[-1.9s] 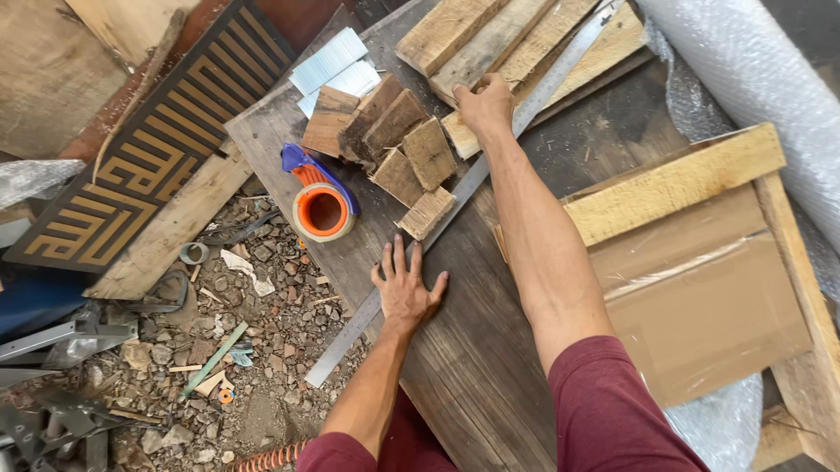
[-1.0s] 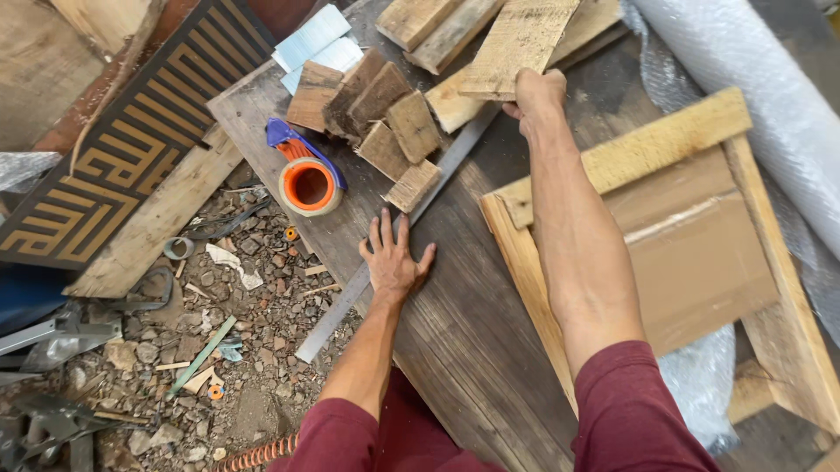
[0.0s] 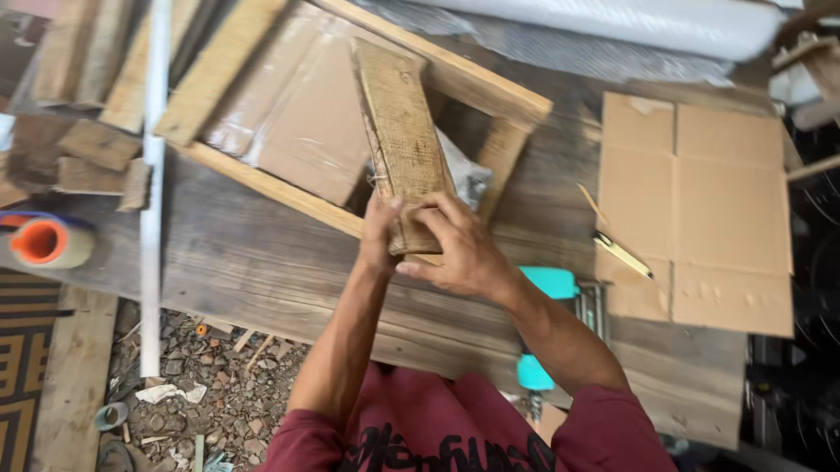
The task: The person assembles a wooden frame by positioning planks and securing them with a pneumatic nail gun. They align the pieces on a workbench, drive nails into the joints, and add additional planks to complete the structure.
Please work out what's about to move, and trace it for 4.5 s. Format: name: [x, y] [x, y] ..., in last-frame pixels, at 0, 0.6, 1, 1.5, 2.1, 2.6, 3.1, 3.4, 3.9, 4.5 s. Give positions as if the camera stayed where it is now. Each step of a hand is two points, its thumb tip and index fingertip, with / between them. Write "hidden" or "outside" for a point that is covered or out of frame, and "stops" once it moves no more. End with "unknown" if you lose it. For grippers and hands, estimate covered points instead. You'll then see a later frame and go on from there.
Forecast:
wide pale wooden plank: [400, 144] [467, 206] [476, 169] [472, 178] [414, 230] [361, 239] stops
wooden crate frame with cardboard package: [344, 118] [344, 118] [344, 118] [345, 129] [352, 139] [329, 143] [337, 161] [354, 184] stops
left hand: [406, 194]/[401, 167] [417, 256]/[421, 220] [407, 245]/[398, 243] [440, 248]/[391, 256] [334, 258]/[301, 256] [272, 267]/[245, 257] [282, 310]/[268, 280] [278, 306]/[267, 277] [278, 302]/[264, 274] [313, 311]/[269, 267]
right hand: [399, 269]/[407, 218] [518, 130]/[535, 108] [522, 90]/[536, 76] [519, 108]/[533, 100] [499, 189]/[511, 185] [471, 262]/[474, 219] [479, 250]/[473, 226] [479, 244]/[475, 219] [482, 245]/[472, 221] [493, 252]/[491, 223]

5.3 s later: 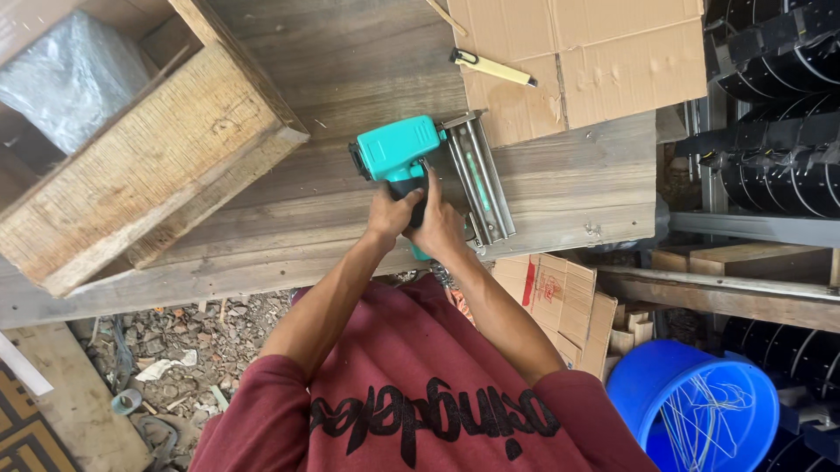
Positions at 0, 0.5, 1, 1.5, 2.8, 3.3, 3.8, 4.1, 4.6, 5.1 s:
teal pneumatic nail gun: [420, 173] [418, 169] [425, 172] [458, 137] outside [294, 3] outside outside [405, 45] outside
left hand: [421, 190]/[405, 189] [421, 190]/[402, 190] [440, 201]/[419, 186] [386, 155]/[387, 146] [220, 94]/[187, 75] [219, 93]/[187, 75] [219, 94]/[188, 74] [218, 97]/[187, 79] [225, 98]/[188, 75] [225, 95]/[187, 71]
right hand: [404, 229]/[431, 172] [405, 228]/[436, 168] [420, 233]/[437, 166] [467, 223]/[458, 214] [373, 26]/outside [349, 19]/outside [419, 35]/[405, 5] outside [433, 97]/[466, 74] outside

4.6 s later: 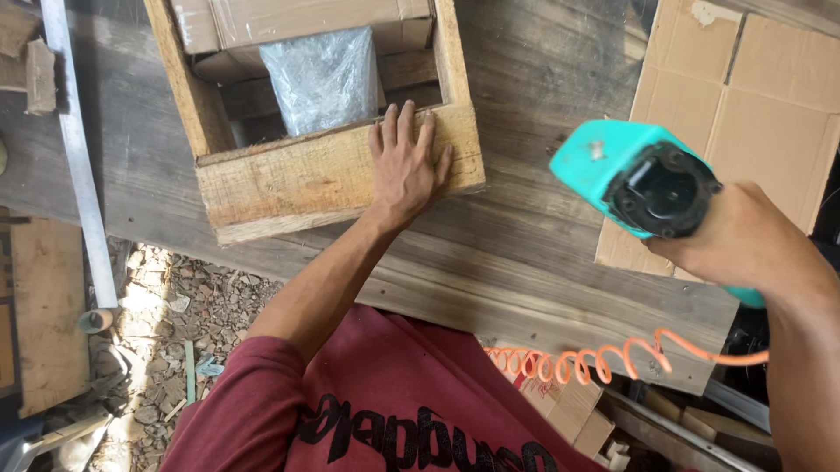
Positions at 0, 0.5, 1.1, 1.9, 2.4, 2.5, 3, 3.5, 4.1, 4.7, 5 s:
teal pneumatic nail gun: [643, 190] [600, 79] [555, 5] outside outside outside [577, 5] [562, 40] [549, 40] [587, 55] [563, 75]
right hand: [657, 244]/[698, 243] [634, 140]/[662, 98] [611, 29]/outside outside outside [580, 6]/outside [638, 51]/[662, 30] [619, 82]/[626, 67] [608, 77]/[626, 65] [642, 108]/[660, 78] [624, 123]/[642, 81]

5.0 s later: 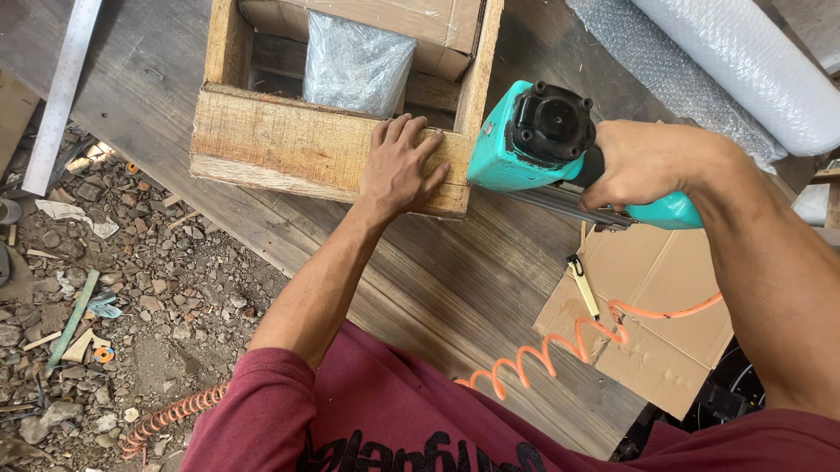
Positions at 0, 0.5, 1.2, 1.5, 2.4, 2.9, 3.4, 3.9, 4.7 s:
wide pale wooden plank: [332, 149] [330, 149] [335, 146] [337, 149] [334, 153] [334, 153] [336, 154] [361, 162] [506, 133]
wooden crate frame with cardboard package: [354, 52] [354, 52] [354, 52] [354, 52] [354, 52] [354, 52] [357, 41] [356, 29] [358, 18]
teal pneumatic nail gun: [558, 151] [547, 158] [559, 170] [575, 199] [512, 249] [505, 258] [524, 257] stops
left hand: [449, 165]/[438, 140] [448, 165]/[439, 138] [447, 164]/[438, 137] [451, 166]/[439, 135] [446, 172]/[433, 130] [442, 172]/[431, 131] [373, 120]/[347, 122] [394, 132]/[364, 136] [496, 140]/[470, 107]
right hand: [592, 205]/[617, 176] [586, 207]/[611, 186] [574, 229]/[587, 209] [589, 252]/[609, 232] [490, 285]/[510, 245] [479, 257]/[504, 228] [443, 225]/[457, 176] [477, 211]/[483, 162] [518, 145]/[548, 127]

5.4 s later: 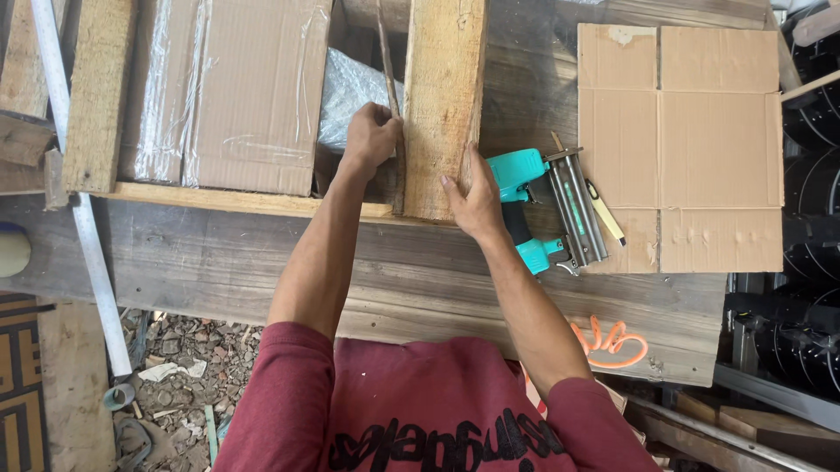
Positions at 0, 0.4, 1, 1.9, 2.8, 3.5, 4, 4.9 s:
wide pale wooden plank: [442, 105] [441, 107] [441, 112] [444, 113] [436, 128] [436, 128] [436, 128] [444, 122]
teal pneumatic nail gun: [535, 203] [535, 203] [535, 203] [540, 194] [553, 233] [528, 231] [524, 234] [559, 208]
thin strip of wood bark: [391, 98] [357, 127] [293, 345] hidden hidden hidden hidden hidden
left hand: [400, 119]/[393, 117] [357, 138]/[355, 139] [386, 204]/[376, 179] [422, 214]/[407, 174] [509, 248]/[499, 251] [485, 246]/[479, 249] [486, 249]/[480, 253] [418, 229]/[396, 209]
right hand: [444, 175]/[470, 143] [444, 175]/[467, 142] [446, 183]/[480, 150] [513, 220]/[549, 197] [546, 300]/[554, 301] [501, 286]/[514, 296] [494, 288]/[504, 305] [550, 248]/[571, 211]

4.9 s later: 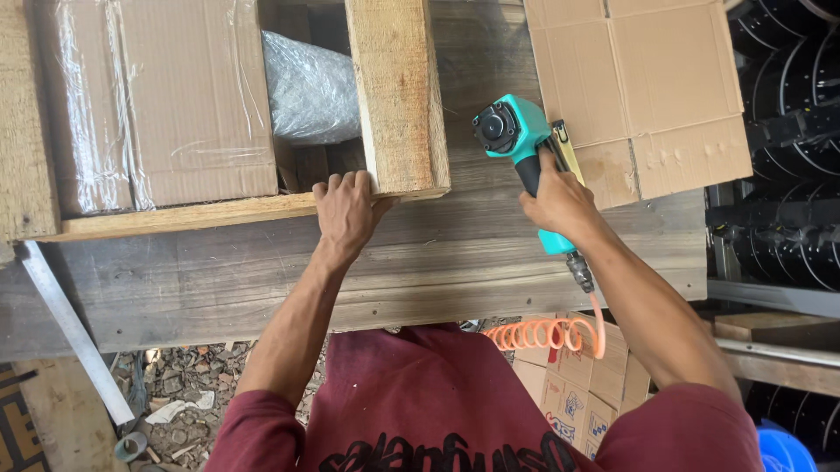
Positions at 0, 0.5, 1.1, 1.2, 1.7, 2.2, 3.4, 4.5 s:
wide pale wooden plank: [395, 89] [414, 41] [412, 42] [410, 31] [409, 11] stops
wooden crate frame with cardboard package: [223, 105] [255, 99] [248, 104] [253, 100] [264, 105] [268, 84] stops
teal pneumatic nail gun: [529, 155] [549, 151] [534, 147] [533, 147] [536, 153] [536, 153] hidden hidden
left hand: [393, 205]/[366, 190] [447, 152]/[416, 144] [420, 151]/[399, 138] [417, 158]/[393, 140] [366, 219]/[336, 197] [222, 237]/[165, 239] outside outside
right hand: [528, 196]/[541, 155] [525, 184]/[545, 142] [501, 157]/[521, 130] [497, 157]/[515, 133] [471, 204]/[481, 176] [327, 220]/[325, 189] outside outside

